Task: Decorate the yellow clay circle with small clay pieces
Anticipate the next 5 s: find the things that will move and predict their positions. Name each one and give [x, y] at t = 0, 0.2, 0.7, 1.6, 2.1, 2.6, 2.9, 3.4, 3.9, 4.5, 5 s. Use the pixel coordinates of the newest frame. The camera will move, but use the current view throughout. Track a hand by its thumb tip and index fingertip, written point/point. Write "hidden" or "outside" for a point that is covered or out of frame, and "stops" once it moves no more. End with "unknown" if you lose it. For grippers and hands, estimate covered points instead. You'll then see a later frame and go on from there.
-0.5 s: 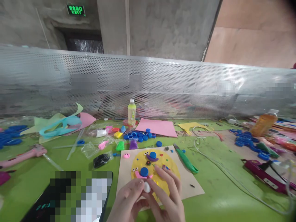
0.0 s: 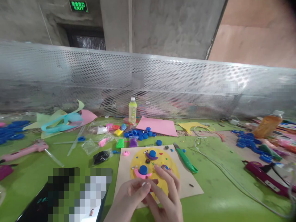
small white clay ball: [144, 184] [144, 187] [148, 192] [148, 188] [148, 188] [152, 205] [153, 202] [152, 204] [150, 201] [151, 201] [150, 197]
left hand: [151, 180]/[155, 186] [156, 183]/[156, 187] [153, 180]/[154, 188] [157, 187]/[153, 197] [157, 186]/[151, 197] [158, 201]/[157, 210] [152, 191]/[159, 213] [157, 199]/[159, 211] [155, 197]/[155, 210] [156, 194]/[155, 204] [155, 192]/[153, 206]
right hand: [153, 186]/[146, 182] [151, 188]/[146, 182] [154, 188]/[148, 184] [160, 190]/[152, 190] [161, 189]/[153, 192] [152, 219]/[150, 199] [152, 213]/[152, 197] [151, 208]/[150, 196] [148, 208]/[148, 192] [147, 205]/[148, 190] [150, 196]/[148, 184]

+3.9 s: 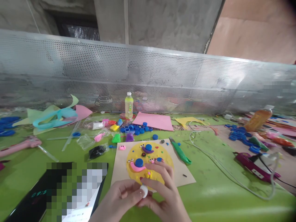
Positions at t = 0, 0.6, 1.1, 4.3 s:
small white clay ball: [143, 191] [144, 191] [144, 188] [138, 181]
right hand: [141, 198]/[142, 183] [141, 194]/[142, 181] [144, 186]/[141, 175] [147, 184]/[140, 178]

